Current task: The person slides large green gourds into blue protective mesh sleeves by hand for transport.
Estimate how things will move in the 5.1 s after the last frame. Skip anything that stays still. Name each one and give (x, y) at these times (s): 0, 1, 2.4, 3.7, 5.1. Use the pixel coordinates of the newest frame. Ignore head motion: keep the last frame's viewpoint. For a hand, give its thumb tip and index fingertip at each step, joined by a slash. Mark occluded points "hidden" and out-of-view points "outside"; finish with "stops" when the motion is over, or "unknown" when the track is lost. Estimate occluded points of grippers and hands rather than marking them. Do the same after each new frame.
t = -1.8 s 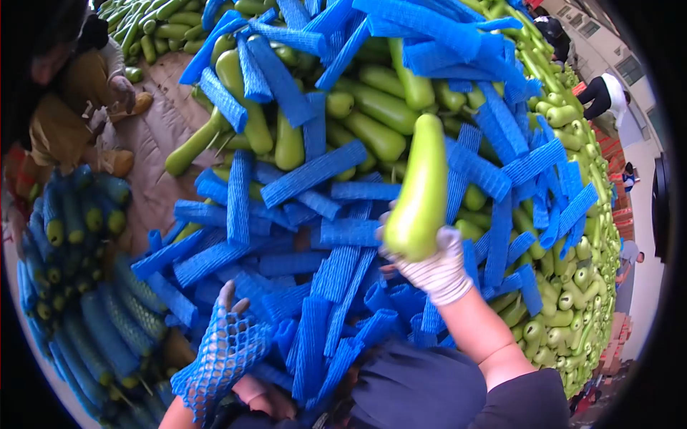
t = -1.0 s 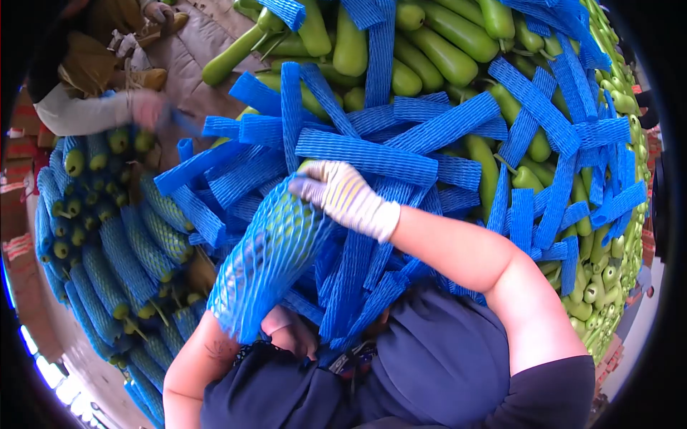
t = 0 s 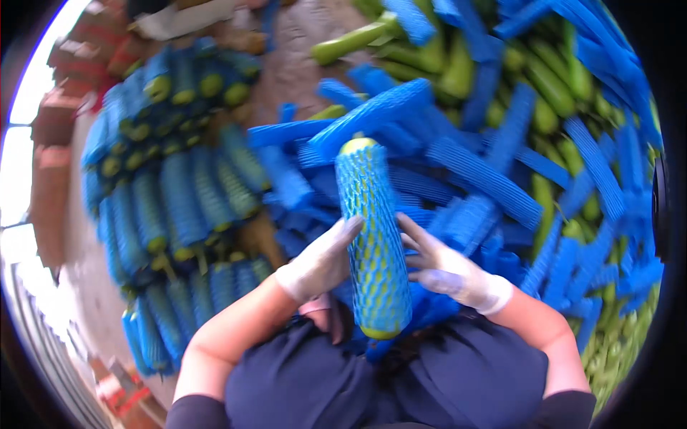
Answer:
large green gourd: (372, 238) (90, 260) hidden hidden hidden
blue mesh sleeve: (372, 241) (90, 260) hidden hidden hidden
blue mesh sleeve: hidden hidden (330, 246) (504, 384) (465, 287)
left hand: (357, 213)/(390, 216) (102, 272)/(81, 259) (307, 241)/(310, 206) (477, 381)/(494, 367) (514, 261)/(513, 243)
right hand: (425, 277)/(398, 222) (469, 254)/(472, 223) (571, 364)/(578, 309) (482, 418)/(489, 405) (562, 326)/(575, 301)

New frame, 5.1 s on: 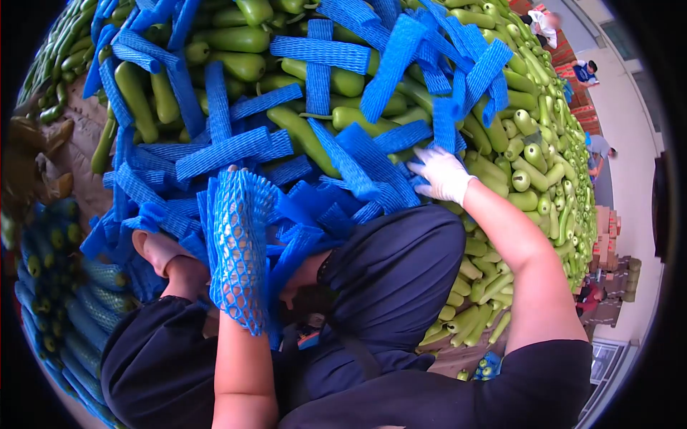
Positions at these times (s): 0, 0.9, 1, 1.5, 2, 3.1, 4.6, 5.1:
blue mesh sleeve: (240, 247) (250, 269) (253, 274) (256, 296) (258, 314) (266, 334) (278, 318) (246, 276)
long-stemmed green gourd: (363, 121) (365, 123) (366, 124) (393, 100) (285, 236) (266, 290) (450, 268) (440, 342)
left hand: (266, 194)/(257, 182) (273, 234)/(266, 213) (276, 238)/(271, 216) (278, 268)/(274, 241) (299, 284)/(263, 241) (299, 351)/(258, 316) (276, 361)/(263, 330) (252, 324)/(244, 304)
right hand: (419, 190)/(410, 161) (372, 144)/(395, 120) (373, 137)/(395, 119) (406, 127)/(424, 98) (297, 240)/(266, 242) (291, 332)/(277, 319) (482, 241)/(461, 219) (447, 325)/(457, 313)

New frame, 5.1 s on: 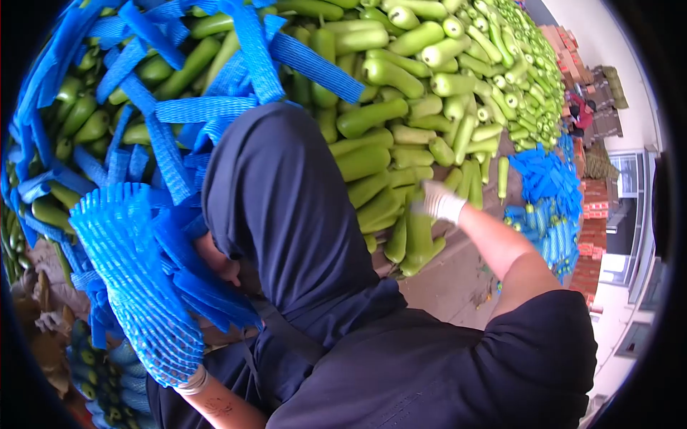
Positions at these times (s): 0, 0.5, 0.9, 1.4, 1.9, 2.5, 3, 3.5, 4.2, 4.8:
blue mesh sleeve: (137, 281) (176, 229) (160, 246) (162, 265) (162, 308) (159, 329) (189, 345) (215, 320) (202, 346) (184, 311)
long-stemmed green gourd: (419, 231) (446, 305) hidden hidden hidden hidden hidden hidden hidden hidden
thick green gourd with stem: (360, 164) (360, 164) (360, 164) (360, 164) (360, 164) (360, 164) (340, 170) (393, 117) (172, 288) (178, 310)
left hand: (172, 317)/(147, 304) (174, 290)/(178, 257) (148, 297)/(146, 269) (145, 319)/(160, 281) (160, 340)/(150, 312) (150, 311)/(140, 285) (166, 275)/(150, 250) (251, 259)/(258, 254) (201, 322)/(187, 308) (193, 353)/(181, 322)
right hand: (411, 209)/(419, 189) (373, 220)/(375, 205) (215, 345)/(195, 317) (212, 344)/(193, 322) (238, 394)/(224, 395) (259, 385)/(243, 384) (367, 178)/(356, 152) (447, 139)/(346, 136) (197, 327)/(199, 321) (160, 235)/(166, 233)

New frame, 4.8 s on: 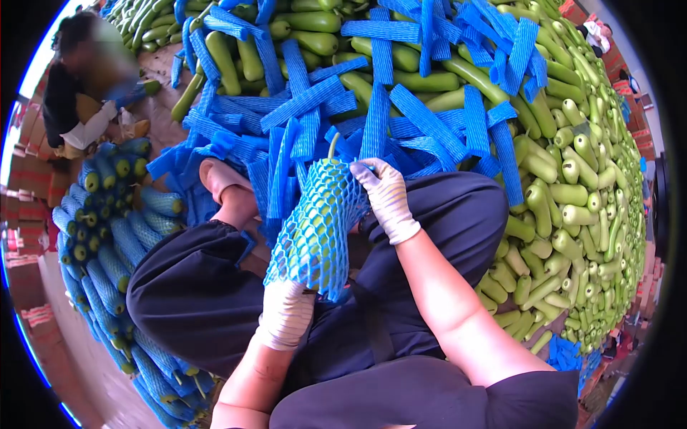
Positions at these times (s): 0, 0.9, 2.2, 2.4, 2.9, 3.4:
blue mesh sleeve: (317, 231) (330, 357) hidden hidden hidden hidden
thick green gourd with stem: (318, 225) (297, 362) hidden hidden hidden hidden
blue mesh sleeve: hidden hidden (307, 249) (313, 243) (313, 211) (302, 220)
left hand: (311, 265)/(304, 235) (289, 332)/(292, 316) (103, 355)/(90, 351) (106, 320)/(84, 296) (297, 223)/(291, 193) (303, 215)/(301, 204)
right hand: (352, 166)/(352, 170) (314, 276)/(260, 280) (320, 211)/(317, 180) (325, 199)/(323, 191) (325, 181)/(327, 170) (305, 216)/(302, 178)

